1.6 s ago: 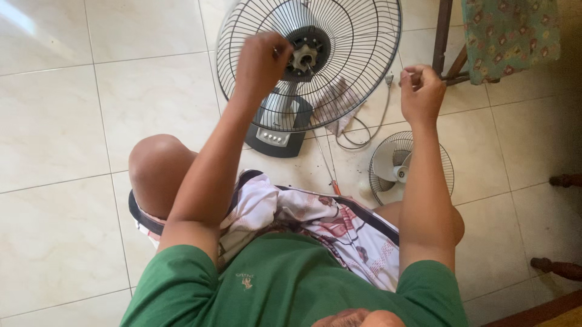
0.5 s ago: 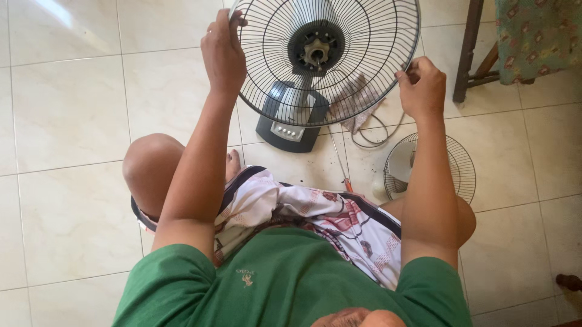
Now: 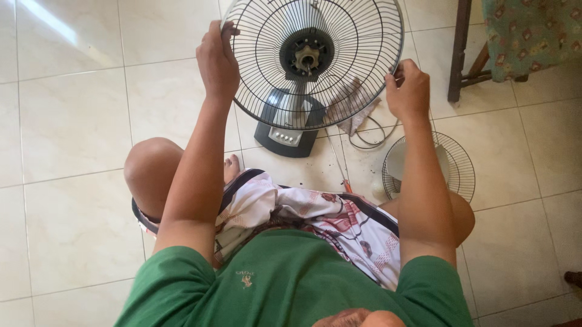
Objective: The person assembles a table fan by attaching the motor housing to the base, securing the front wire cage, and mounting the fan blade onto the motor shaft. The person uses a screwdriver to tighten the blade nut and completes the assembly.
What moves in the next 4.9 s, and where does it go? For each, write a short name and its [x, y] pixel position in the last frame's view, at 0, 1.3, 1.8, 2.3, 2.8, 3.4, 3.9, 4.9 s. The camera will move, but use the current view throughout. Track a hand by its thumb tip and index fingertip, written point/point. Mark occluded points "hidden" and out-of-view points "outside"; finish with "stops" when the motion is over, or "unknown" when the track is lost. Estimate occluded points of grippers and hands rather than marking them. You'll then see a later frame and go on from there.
gray three-blade fan propeller: [402, 166] [402, 166] [402, 166] [402, 166] [404, 164] [405, 162] [433, 128] [330, 100]
left hand: [225, 29]/[231, 27] [281, 62]/[295, 54] [277, 64]/[288, 57] [276, 59]/[285, 56] [276, 59]/[287, 55] [282, 61]/[288, 55] [281, 62]/[294, 52] [287, 76]/[288, 70]
right hand: [387, 75]/[391, 74] [417, 173]/[418, 172] [385, 183]/[387, 184] [391, 178]/[391, 177] [395, 168]/[408, 161] [393, 163]/[414, 161] [427, 125]/[436, 125] [313, 113]/[340, 86]

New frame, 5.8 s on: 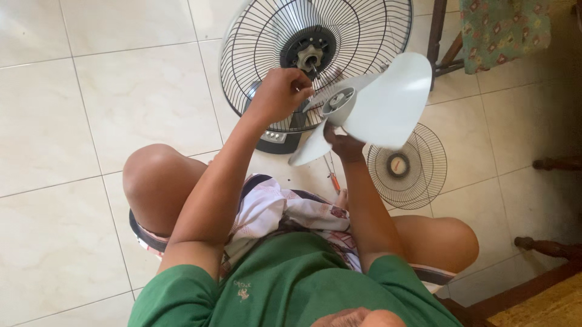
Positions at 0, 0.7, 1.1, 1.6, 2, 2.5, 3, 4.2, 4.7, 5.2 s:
table fan with rear wire cage: [309, 55] [309, 55] [309, 55] [309, 55] [309, 55] [309, 55] [320, 47] [318, 41] stops
gray three-blade fan propeller: [344, 104] [339, 100] [335, 94] [327, 84] [323, 80] [324, 81] [326, 81] [323, 67] stops
left hand: [312, 91]/[309, 87] [315, 109]/[321, 97] [297, 87]/[305, 77] [280, 46]/[285, 51] [244, 26]/outside [249, 28]/[240, 1] [237, 25]/[246, 13] [239, 27]/[247, 15] [238, 23]/[245, 12] [257, 32]/[258, 1]
right hand: [322, 120]/[340, 101] [326, 117]/[338, 104] [329, 109]/[326, 108] [328, 100]/[312, 97] [319, 102]/[306, 89] [314, 102]/[303, 93] [311, 104]/[338, 80] [310, 89]/[334, 58] [305, 86]/[337, 59] [307, 86]/[337, 63]

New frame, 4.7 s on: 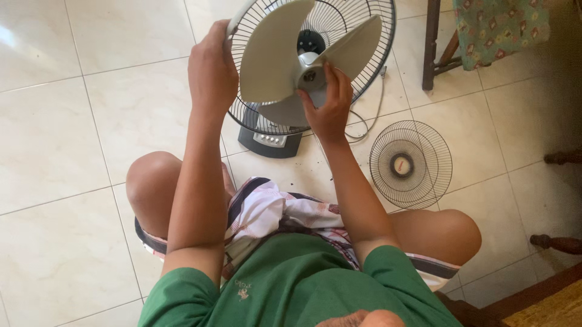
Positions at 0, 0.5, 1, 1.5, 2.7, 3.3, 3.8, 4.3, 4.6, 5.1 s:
gray three-blade fan propeller: [311, 73] [313, 74] [311, 67] [311, 67] [311, 67] [311, 67] [311, 67] [308, 62] [305, 62] [300, 62]
white plastic blade nut: hidden hidden [374, 176] [374, 176] hidden hidden [337, 80] [321, 78] [314, 76] [308, 73]
left hand: [228, 37]/[233, 26] [243, 44]/[240, 16] [321, 83]/[328, 76] [334, 92]/[338, 94] [289, 81]/[293, 77] [283, 93]/[284, 89] [274, 82]/[270, 78] [289, 82]/[287, 76] stops
right hand: [298, 91]/[327, 64] [299, 92]/[327, 68] [403, 116]/[404, 112] [384, 160]/[384, 162] [348, 172]/[349, 173] [336, 173]/[343, 173] [330, 91]/[336, 74] [316, 93]/[333, 70] [305, 87]/[322, 69] [307, 86]/[319, 68]

